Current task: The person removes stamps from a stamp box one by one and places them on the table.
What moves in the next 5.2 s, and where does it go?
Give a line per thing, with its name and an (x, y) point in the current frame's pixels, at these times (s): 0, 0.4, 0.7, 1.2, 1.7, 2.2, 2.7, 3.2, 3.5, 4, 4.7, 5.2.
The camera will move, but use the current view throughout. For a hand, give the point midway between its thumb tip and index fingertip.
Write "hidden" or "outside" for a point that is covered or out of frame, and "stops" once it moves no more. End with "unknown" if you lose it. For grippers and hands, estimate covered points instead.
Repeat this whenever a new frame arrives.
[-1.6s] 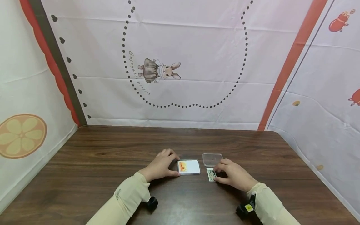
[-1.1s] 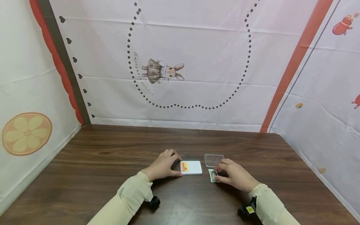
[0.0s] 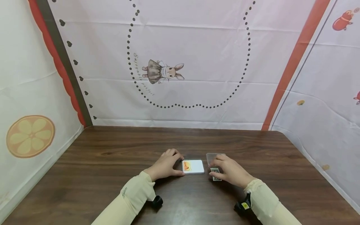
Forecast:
right hand: (207, 173) (206, 173) (204, 172) (204, 173) (202, 172) (197, 170) (195, 169) (192, 168) (192, 168) (191, 167) stops

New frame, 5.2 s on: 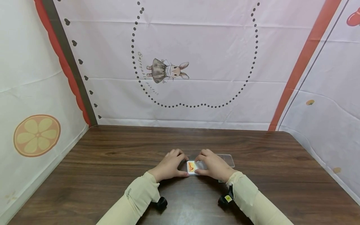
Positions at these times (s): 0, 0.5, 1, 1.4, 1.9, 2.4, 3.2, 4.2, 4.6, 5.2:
orange and yellow stamp: (192, 167) (193, 166) (194, 167) (194, 167) (195, 167) (195, 167) (197, 168) (201, 168) (203, 168) (205, 168)

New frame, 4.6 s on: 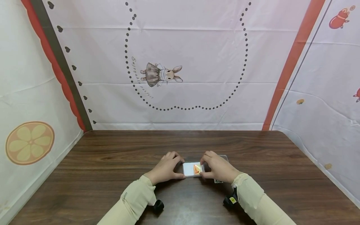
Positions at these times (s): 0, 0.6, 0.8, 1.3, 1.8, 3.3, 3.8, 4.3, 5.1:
orange and yellow stamp: (198, 169) (200, 169) (201, 169) (203, 169) (207, 170) (214, 171) (215, 171) (216, 172) (218, 172)
right hand: (199, 170) (201, 170) (203, 170) (205, 170) (208, 171) (216, 173) (216, 173) (217, 174) (219, 174)

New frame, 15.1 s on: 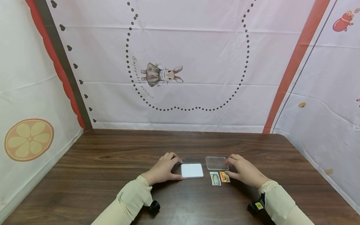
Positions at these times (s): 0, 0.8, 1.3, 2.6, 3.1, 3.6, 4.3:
right hand: (222, 170) (222, 169) (221, 168) (220, 166) (220, 165) stops

